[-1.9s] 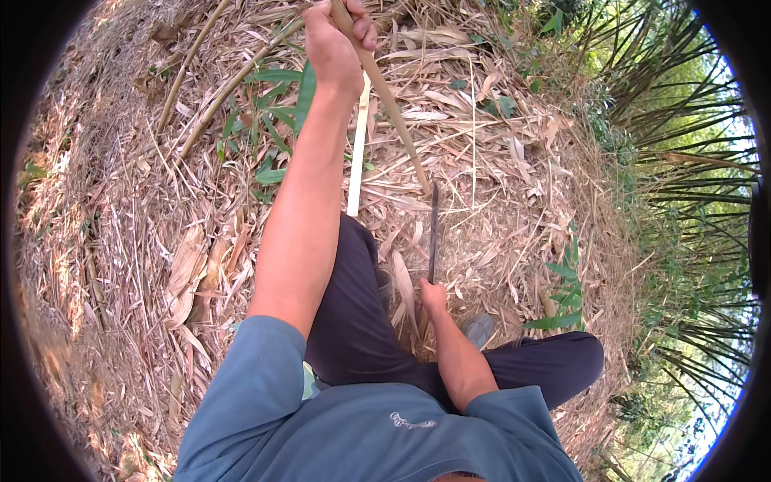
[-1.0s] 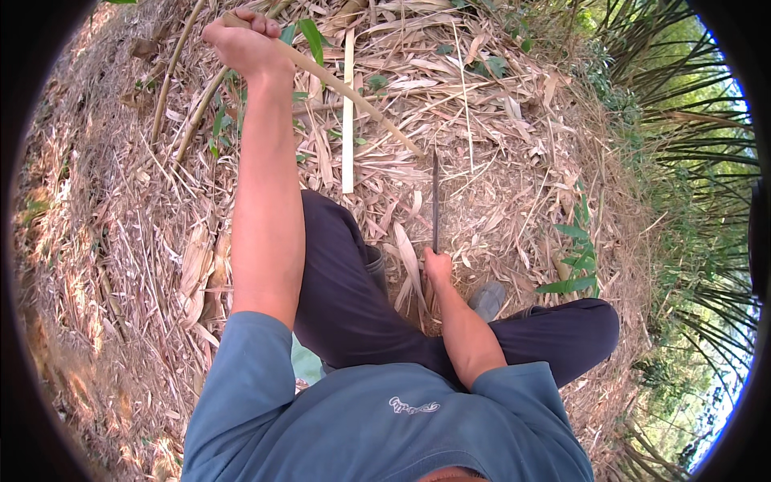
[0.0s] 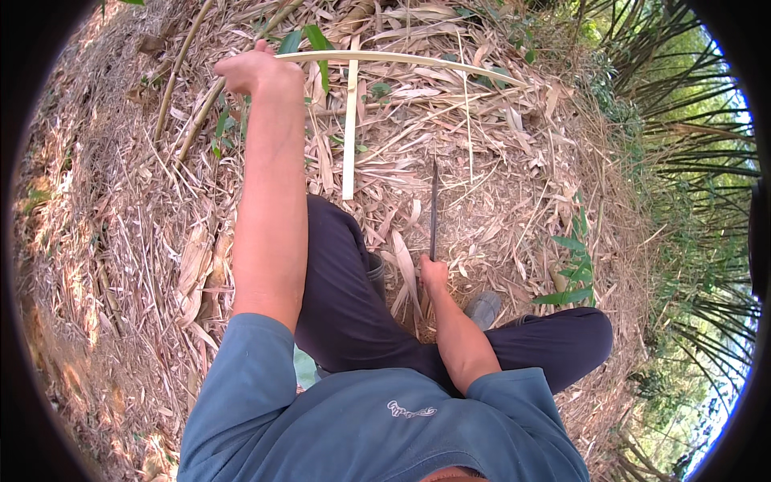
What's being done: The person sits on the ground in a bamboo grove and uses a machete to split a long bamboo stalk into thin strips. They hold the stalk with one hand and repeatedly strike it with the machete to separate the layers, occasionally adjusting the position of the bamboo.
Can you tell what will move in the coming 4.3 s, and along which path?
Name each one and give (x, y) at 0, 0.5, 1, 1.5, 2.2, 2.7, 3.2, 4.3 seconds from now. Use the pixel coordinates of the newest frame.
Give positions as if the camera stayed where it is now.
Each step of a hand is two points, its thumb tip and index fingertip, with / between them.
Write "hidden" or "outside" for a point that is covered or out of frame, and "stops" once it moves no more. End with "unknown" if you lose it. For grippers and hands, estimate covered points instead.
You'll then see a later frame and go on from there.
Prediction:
machete with wooden handle: (434, 224) hidden hidden hidden (435, 224) (442, 216) (480, 178) (338, 127)
narrow bamboo strip: (379, 57) (517, 74) (524, 66) (505, 45) (455, 18) (494, 66) stops
green banana leaf piece: (305, 368) (305, 368) (305, 368) (305, 368) (305, 368) (305, 368) (305, 368) (283, 387)
left hand: (220, 70)/(247, 54) (386, 45)/(398, 53) (391, 42)/(396, 54) (401, 37)/(404, 41) (395, 24)/(401, 33) (340, 158)/(341, 156) (253, 218)/(232, 210) (331, 371)/(325, 361)
right hand: (423, 256)/(424, 271) (428, 252)/(427, 264) (430, 247)/(432, 262) (431, 252)/(434, 264) (424, 257)/(424, 269) (431, 253)/(433, 267) (459, 210)/(457, 221) (320, 136)/(321, 146)

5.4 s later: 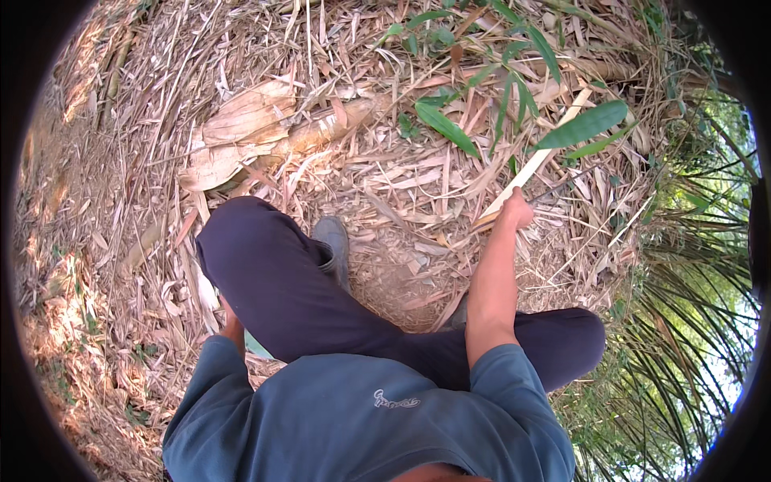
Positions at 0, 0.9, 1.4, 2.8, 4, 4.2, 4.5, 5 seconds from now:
machete with wooden handle: (530, 201) (547, 208) (577, 125) (367, 121) (348, 145) stops
wide bamboo strip: (538, 157) (570, 150) (572, 37) (228, 69) (144, 145) (137, 150) (139, 148) (145, 153)
green banana leaf piece: (255, 345) (242, 356) stops
large dried bamboo sheath: (241, 133) (250, 134) (231, 137) (213, 139) stops
left hand: (238, 288)/(233, 282) (335, 115)/(339, 132) (296, 151)/(305, 137) (132, 152)/(148, 123) (72, 163)/(74, 148) (64, 178)/(66, 159) (70, 167)/(76, 152) (68, 171)/(78, 163)
right hand: (514, 187)/(510, 202) (522, 196)/(514, 207) (527, 117)/(526, 135) (333, 112)/(332, 127) (327, 157)/(329, 165) (335, 166)/(342, 177) (346, 164)/(354, 180) (352, 168)/(369, 170)

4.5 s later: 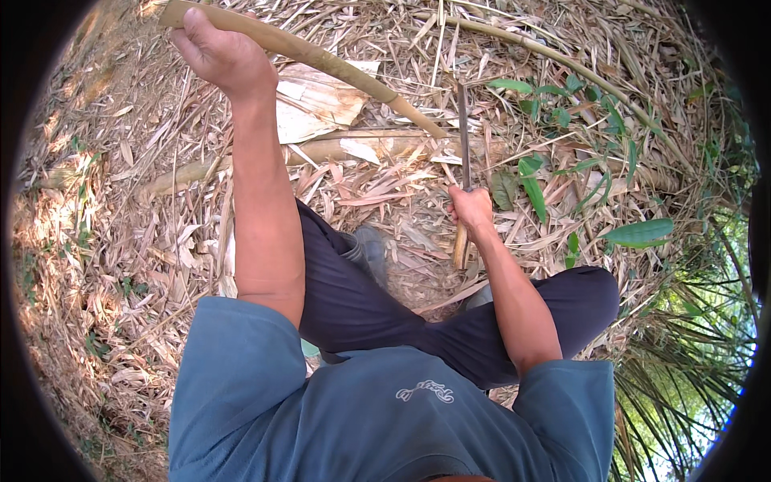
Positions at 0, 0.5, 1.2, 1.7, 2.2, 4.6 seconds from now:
machete with wooden handle: (465, 175) (462, 172) (458, 155) (456, 168) (452, 166) (463, 157)
wide bamboo strip: (325, 63) (325, 73) (320, 51) (349, 49) (347, 54) hidden
left hand: (186, 21)/(199, 11) (178, 25)/(190, 28) outside outside outside unknown
right hand: (453, 189)/(453, 205) (455, 194)/(464, 201) (450, 186)/(460, 190) (454, 197)/(458, 201) stops

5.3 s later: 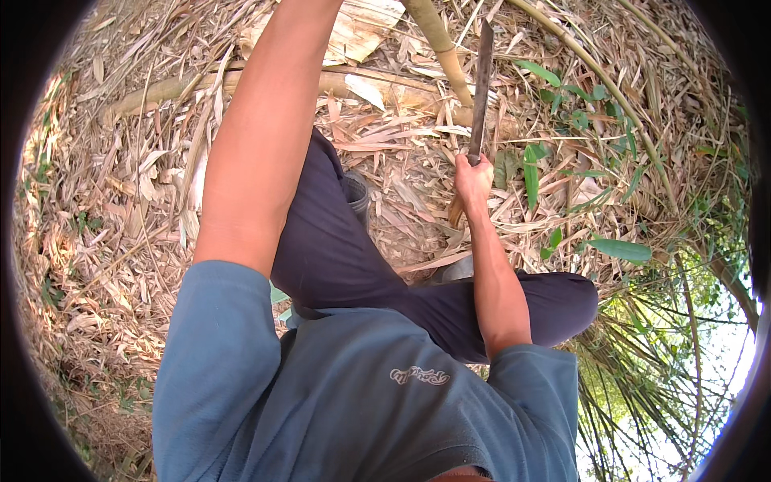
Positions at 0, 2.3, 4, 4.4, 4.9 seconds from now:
machete with wooden handle: (478, 124) (457, 123) (621, 159) (436, 135) (452, 125)
wide bamboo strip: (430, 24) (428, 25) hidden (443, 37) (442, 26)
right hand: (463, 155)/(466, 162) (445, 149)/(446, 162) (518, 115)/(516, 118) (419, 163)/(418, 171) (426, 152)/(428, 157)

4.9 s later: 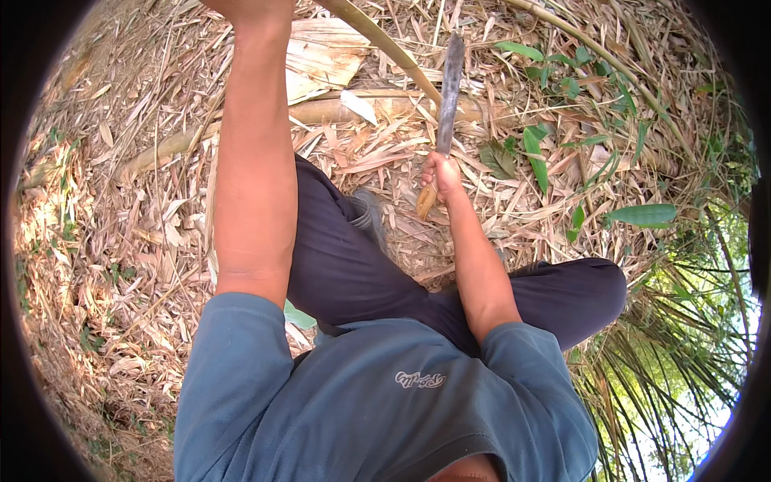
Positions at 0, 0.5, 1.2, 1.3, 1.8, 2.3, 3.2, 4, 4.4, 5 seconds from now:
machete with wooden handle: (446, 127) (452, 121) (459, 121) (459, 119) (520, 86) (461, 117) (462, 126) (447, 140) (449, 133) (441, 135)
wide bamboo strip: (373, 34) (375, 21) (378, 26) (379, 27) (388, 35) (393, 32) (388, 40) (395, 40) (381, 33) (380, 16)
right hand: (427, 159)/(430, 163) (435, 147)/(438, 153) (445, 147)/(449, 152) (446, 147)/(449, 152) (485, 114)/(482, 116) (446, 145)/(447, 152) (449, 143)/(450, 151) (435, 172)/(436, 178) (438, 165)/(441, 170) (433, 165)/(437, 167)

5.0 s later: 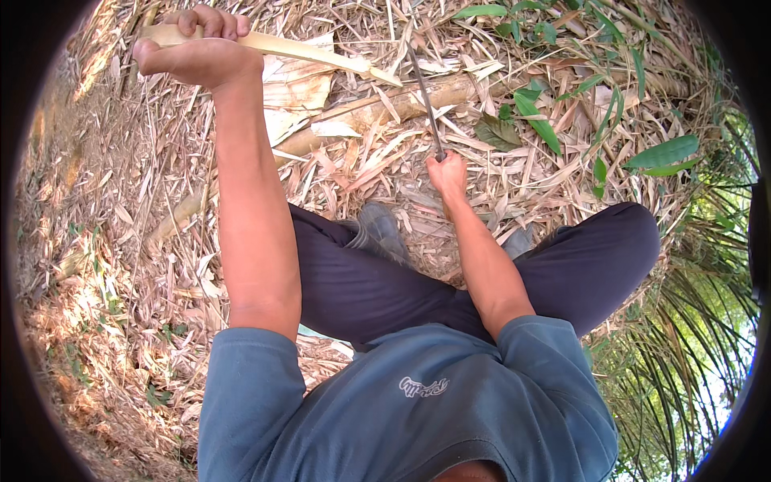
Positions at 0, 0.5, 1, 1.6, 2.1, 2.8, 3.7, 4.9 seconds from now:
machete with wooden handle: (432, 124) (442, 123) (445, 118) (444, 118) (444, 117) (441, 117) (403, 95) (395, 97)
wide bamboo strip: (289, 48) (302, 44) (305, 50) (312, 49) (304, 51) (286, 55) (323, 62) (297, 47)
left hand: (126, 55)/(184, 31) (121, 61)/(184, 26) (128, 63)/(183, 31) (125, 59)/(187, 27) (128, 53)/(183, 33) (109, 54)/(169, 27) outside (114, 12)/outside

